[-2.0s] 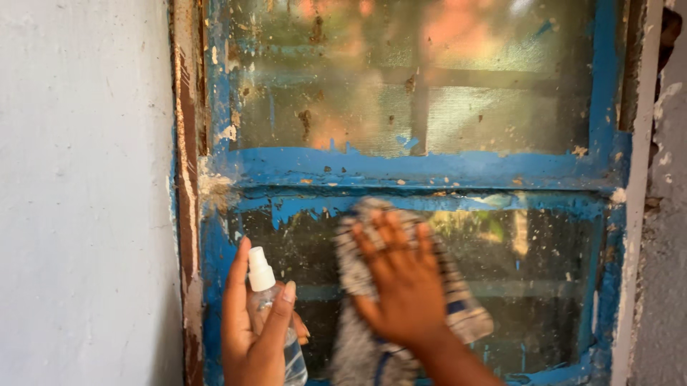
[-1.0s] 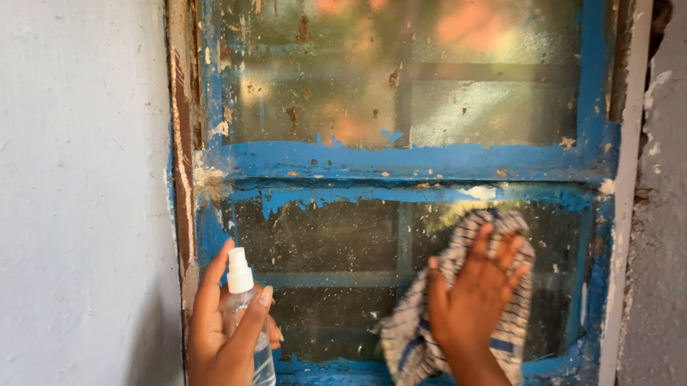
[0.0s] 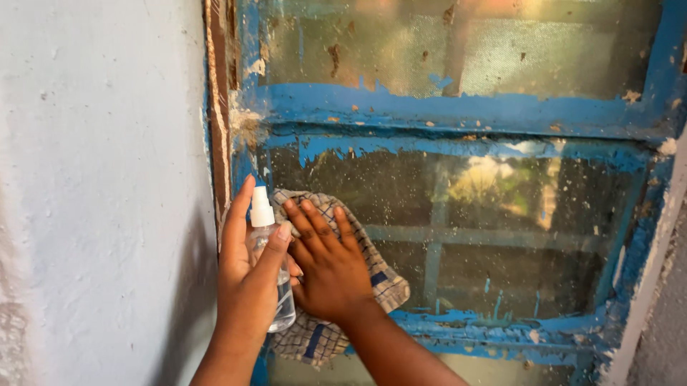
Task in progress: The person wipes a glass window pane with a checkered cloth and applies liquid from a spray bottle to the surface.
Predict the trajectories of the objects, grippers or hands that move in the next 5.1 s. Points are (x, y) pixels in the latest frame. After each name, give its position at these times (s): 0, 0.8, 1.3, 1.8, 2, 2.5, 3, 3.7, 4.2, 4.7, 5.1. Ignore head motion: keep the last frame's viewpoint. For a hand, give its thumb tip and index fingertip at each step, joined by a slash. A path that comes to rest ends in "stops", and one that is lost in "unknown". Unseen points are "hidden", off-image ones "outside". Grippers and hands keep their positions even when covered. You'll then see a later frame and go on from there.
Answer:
checkered cloth: (327, 277) (532, 281) (398, 233) (303, 254) (304, 268) (308, 268) (305, 267) (309, 272) (297, 235) (316, 243) (399, 245)
clear spray bottle with white nozzle: (272, 261) (293, 273) (266, 256) (228, 264) (236, 267) (278, 293) (276, 299) (255, 273) (215, 246) (261, 242) (335, 231)
left hand: (287, 226)/(253, 177) (312, 243)/(277, 191) (281, 221)/(250, 171) (245, 228)/(217, 178) (257, 237)/(230, 183) (300, 264)/(291, 218) (294, 272)/(290, 229) (270, 243)/(247, 187) (240, 217)/(199, 155) (278, 208)/(240, 158) (343, 214)/(299, 166)
right hand: (288, 274)/(284, 223) (496, 249)/(552, 206) (360, 201)/(404, 151) (254, 241)/(268, 188) (256, 260)/(266, 210) (308, 240)/(288, 218) (273, 263)/(270, 219) (256, 271)/(266, 220) (247, 222)/(256, 163) (271, 231)/(268, 181) (351, 234)/(353, 183)

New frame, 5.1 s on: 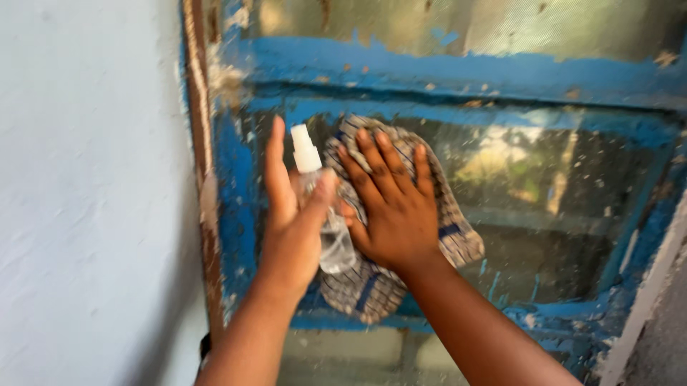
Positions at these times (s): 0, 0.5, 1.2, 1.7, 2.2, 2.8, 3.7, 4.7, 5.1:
checkered cloth: (392, 218) (529, 221) (519, 230) (343, 218) (278, 205) (359, 255) (504, 222) (291, 191) (414, 208)
clear spray bottle with white nozzle: (321, 200) (347, 217) (287, 231) (243, 226) (229, 221) (287, 227) (300, 237) (232, 238) (315, 240)
left hand: (330, 182)/(284, 128) (353, 188)/(317, 139) (290, 197)/(249, 143) (249, 198)/(213, 145) (242, 194)/(216, 136) (294, 200)/(263, 150) (314, 212)/(286, 159) (244, 210)/(215, 157) (329, 214)/(299, 161)
right hand: (341, 205)/(344, 150) (481, 198)/(511, 139) (487, 192)/(556, 149) (300, 198)/(326, 136) (236, 187)/(235, 138) (317, 248)/(309, 200) (474, 183)/(539, 144) (237, 187)/(237, 130) (368, 204)/(358, 146)

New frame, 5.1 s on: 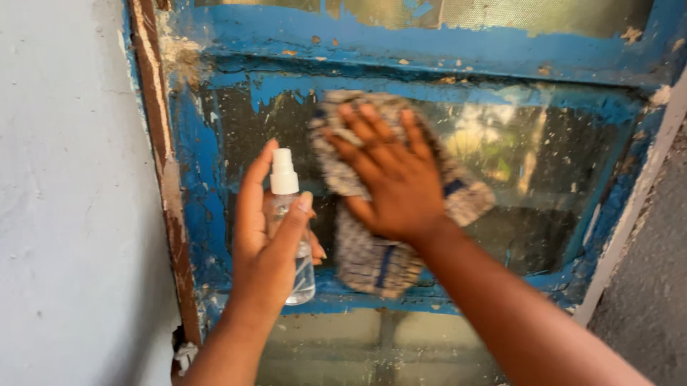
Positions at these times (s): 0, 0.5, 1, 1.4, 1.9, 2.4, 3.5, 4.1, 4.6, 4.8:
checkered cloth: (392, 191) (558, 180) (577, 202) (569, 239) (576, 245) (574, 239) (567, 240) (564, 244) (462, 247) (376, 234)
clear spray bottle with white nozzle: (291, 227) (350, 228) (373, 241) (421, 263) (424, 231) (385, 270) (322, 263) (293, 290) (227, 257) (190, 227)
left hand: (305, 200)/(271, 144) (366, 205)/(333, 151) (390, 216)/(358, 165) (440, 246)/(410, 191) (431, 226)/(425, 161) (409, 244)/(369, 189) (344, 244)/(310, 188) (311, 280)/(285, 230) (266, 237)/(206, 168) (234, 211)/(182, 135)
right hand: (345, 188)/(333, 128) (508, 161)/(531, 103) (534, 174)/(585, 120) (524, 220)/(568, 173) (526, 222)/(567, 176) (526, 224)/(566, 179) (521, 227)/(560, 182) (522, 229)/(562, 182) (424, 218)/(467, 180) (335, 205)/(371, 158)

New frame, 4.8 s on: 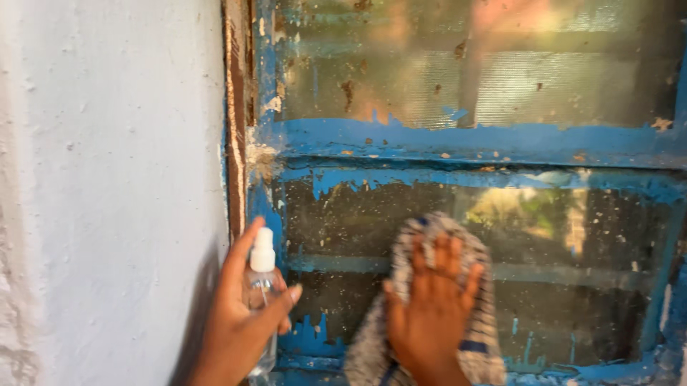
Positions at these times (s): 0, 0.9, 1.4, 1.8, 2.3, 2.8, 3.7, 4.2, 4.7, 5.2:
checkered cloth: (432, 311) (437, 271) (635, 267) (545, 272) (346, 260) (351, 268) (615, 290) (474, 276) (303, 260) (349, 318)
clear spray bottle with white nozzle: (261, 303) (251, 313) (249, 320) (251, 318) (249, 313) (253, 321) (259, 331) (263, 306) (256, 320) (253, 331)
left hand: (300, 288)/(258, 219) (288, 306)/(255, 231) (288, 311)/(252, 236) (289, 309)/(254, 237) (284, 302)/(243, 232) (288, 313)/(248, 244) (295, 320)/(250, 244) (298, 299)/(251, 227) (288, 306)/(239, 237) (286, 318)/(243, 251)
right hand: (389, 280)/(422, 235) (392, 264)/(387, 208) (581, 245)/(618, 187) (498, 233)/(552, 189) (302, 244)/(314, 187) (312, 268)/(302, 215) (582, 242)/(635, 206) (434, 240)/(479, 199) (263, 248)/(272, 204) (318, 320)/(314, 271)

